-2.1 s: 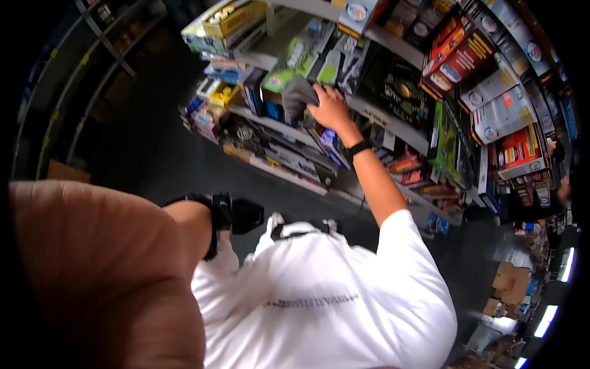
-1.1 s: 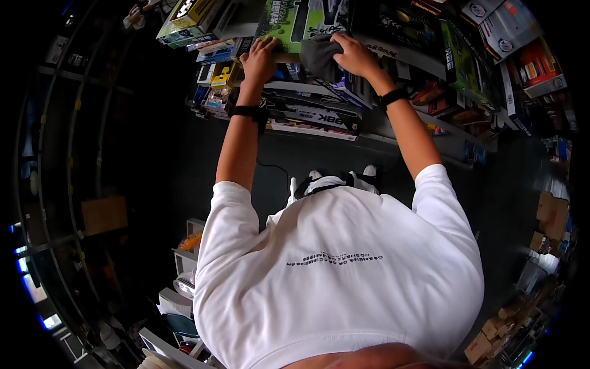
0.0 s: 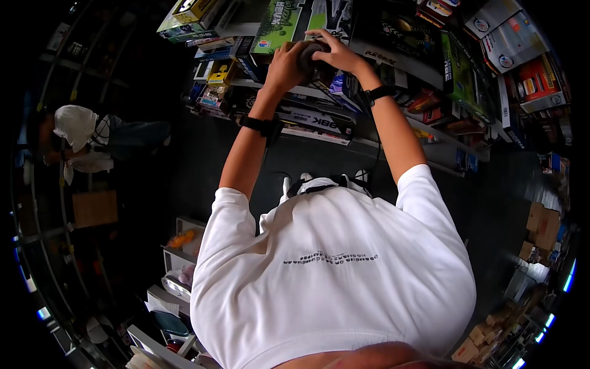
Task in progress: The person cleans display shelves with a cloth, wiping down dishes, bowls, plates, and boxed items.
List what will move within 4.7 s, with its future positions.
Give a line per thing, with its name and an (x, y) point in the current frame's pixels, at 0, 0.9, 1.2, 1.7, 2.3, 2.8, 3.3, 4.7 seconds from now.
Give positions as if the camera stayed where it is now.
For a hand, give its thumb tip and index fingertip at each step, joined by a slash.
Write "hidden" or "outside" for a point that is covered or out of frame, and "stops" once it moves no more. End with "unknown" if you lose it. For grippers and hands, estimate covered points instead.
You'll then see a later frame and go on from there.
grey cleaning cloth: (313, 59) (278, 35) (285, 12) (282, 36) (340, 29) (385, 76) (480, 96) (493, 108)
left hand: (307, 63)/(307, 37) (270, 36)/(268, 31) (276, 16)/(278, 8) (278, 50)/(276, 39) (344, 37)/(341, 22) (373, 80)/(384, 66) (469, 116)/(475, 86) (456, 103)/(466, 95)
right hand: (313, 53)/(310, 34) (325, 48)/(331, 32) (326, 48)/(331, 33) (327, 48)/(329, 33) (357, 100)/(360, 80) (381, 108)/(383, 84) (480, 94)/(489, 84) (493, 105)/(493, 94)

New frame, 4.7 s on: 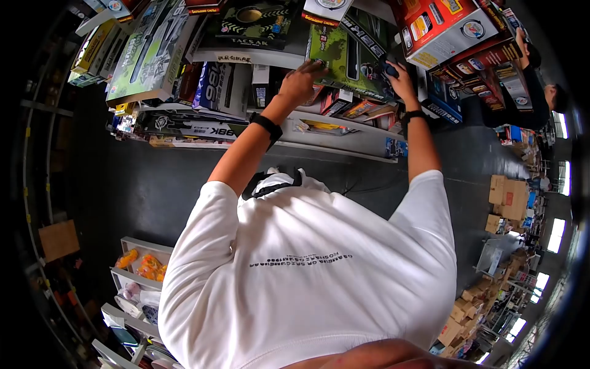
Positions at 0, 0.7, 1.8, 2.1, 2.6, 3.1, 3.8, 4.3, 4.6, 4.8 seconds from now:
grey cleaning cloth: (389, 77) (335, 74) (311, 68) (261, 150) (203, 324) (176, 328) (162, 325) (146, 321) (129, 317) (138, 323)
left hand: (313, 84)/(328, 70) (321, 83)/(335, 55) (303, 62)/(302, 38) (266, 144)/(282, 136) (202, 328)/(212, 330) (181, 334)/(186, 334) (162, 342)/(177, 338) (168, 345)/(175, 338) stops
right hand: (388, 73)/(387, 60) (332, 67)/(338, 61) (297, 128)/(321, 113) (242, 193)/(275, 184) (193, 319)/(200, 319) (173, 332)/(170, 330) (158, 331)/(160, 331) (139, 323)/(142, 321) (129, 320)/(131, 322) (136, 323)/(138, 328)

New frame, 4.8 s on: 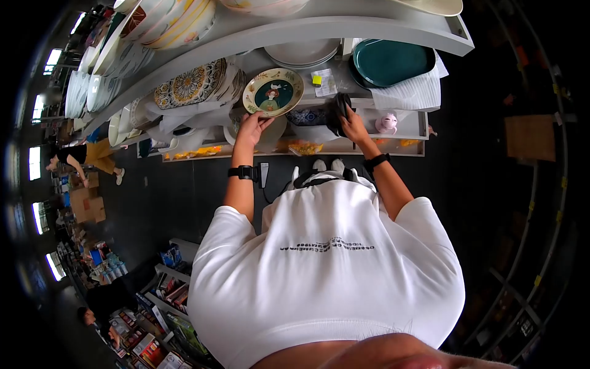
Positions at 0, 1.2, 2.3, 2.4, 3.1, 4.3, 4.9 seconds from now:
grey cleaning cloth: (337, 114) (376, 119) (410, 124) (423, 122) (428, 124) (309, 113) (326, 110)
cream and green illustrated plate: (273, 93) (393, 57) (390, 51) (389, 50) (389, 55) (400, 58) (400, 58)
left hand: (262, 111)/(263, 107) (376, 59)/(378, 51) (374, 57)/(371, 50) (373, 59)/(370, 51) (371, 58)/(356, 49) (301, 108)/(303, 105) (314, 104)/(319, 100)
right hand: (341, 114)/(341, 99) (379, 126)/(382, 105) (427, 123)/(428, 108) (438, 120)/(438, 107) (440, 117)/(438, 105) (387, 134)/(380, 134) (436, 109)/(438, 101)

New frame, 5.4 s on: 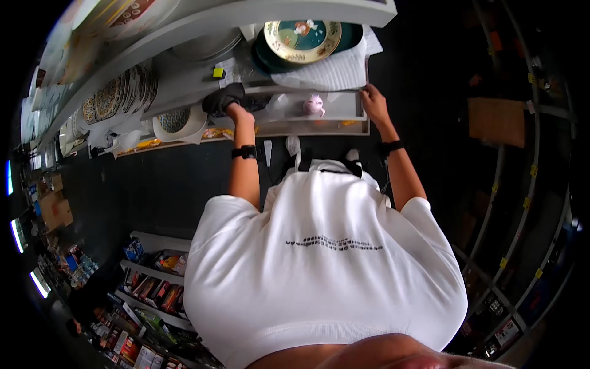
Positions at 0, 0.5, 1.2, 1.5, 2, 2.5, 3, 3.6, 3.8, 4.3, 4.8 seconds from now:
grey cleaning cloth: (227, 100) (341, 114) (414, 46) (399, 25) (401, 11) outside (389, 5) outside outside outside (373, 13)
left hand: (228, 104)/(233, 101) (340, 114)/(341, 108) (434, 115)/(433, 93) (418, 72)/(407, 50) (414, 35)/(414, 20) (414, 2)/outside (407, 28)/(402, 10) (375, 16)/(366, 18) (375, 17)/(367, 16) (373, 32)/(360, 13) (375, 32)/(364, 14)
right hand: (358, 99)/(360, 93) (369, 128)/(369, 100) (428, 52)/(431, 38) (393, 36)/(394, 20) (390, 21)/outside outside (382, 13)/outside outside (373, 16)/outside outside (386, 12)/outside

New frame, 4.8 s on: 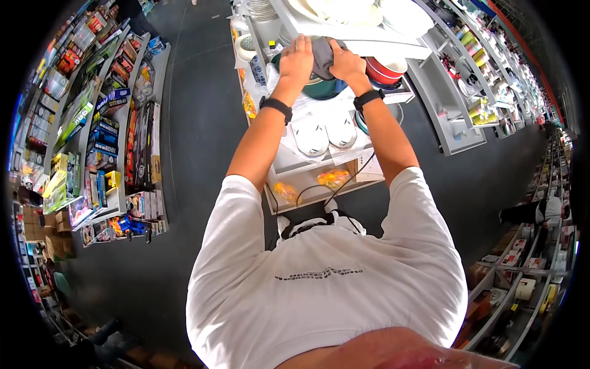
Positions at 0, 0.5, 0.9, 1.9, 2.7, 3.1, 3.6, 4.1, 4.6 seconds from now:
grey cleaning cloth: (324, 55) (382, 57) (385, 54) (402, 55) (384, 104) (371, 105) (385, 102) (350, 108) (363, 107)
left hand: (304, 54)/(306, 37) (307, 54)/(306, 37) (304, 53)/(306, 42) (302, 55)/(304, 39) (299, 53)/(293, 44) (298, 51)/(292, 38) (302, 51)/(297, 46) (308, 58)/(304, 40) (331, 112)/(330, 107)
right hand: (334, 66)/(332, 40) (390, 65)/(393, 39) (395, 66)/(393, 41) (411, 63)/(409, 45) (391, 107)/(388, 95) (377, 111)/(373, 95) (392, 106)/(391, 93) (355, 109)/(359, 104) (370, 107)/(369, 102)

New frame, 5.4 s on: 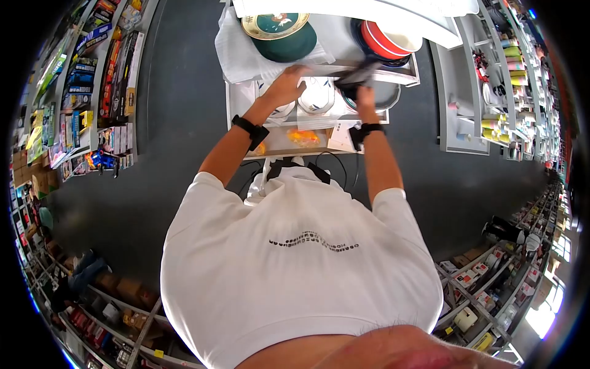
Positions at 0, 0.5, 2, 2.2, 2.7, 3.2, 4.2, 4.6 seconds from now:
grey cleaning cloth: (356, 79) (308, 79) (427, 85) (422, 79) (408, 75) (407, 70) (410, 79) (408, 63)
left hand: (303, 84)/(311, 69) (297, 103)/(303, 77) (417, 99)/(416, 89) (395, 89)/(394, 79) (359, 53)/(354, 50) (363, 49)/(349, 47) (362, 47)/(343, 50) (364, 47)/(344, 51)
right hand: (358, 82)/(357, 79) (308, 91)/(309, 88) (432, 97)/(442, 86) (419, 85)/(431, 71) (415, 67)/(418, 59) (412, 64)/(417, 55) (414, 70)/(416, 63) (409, 56)/(413, 49)

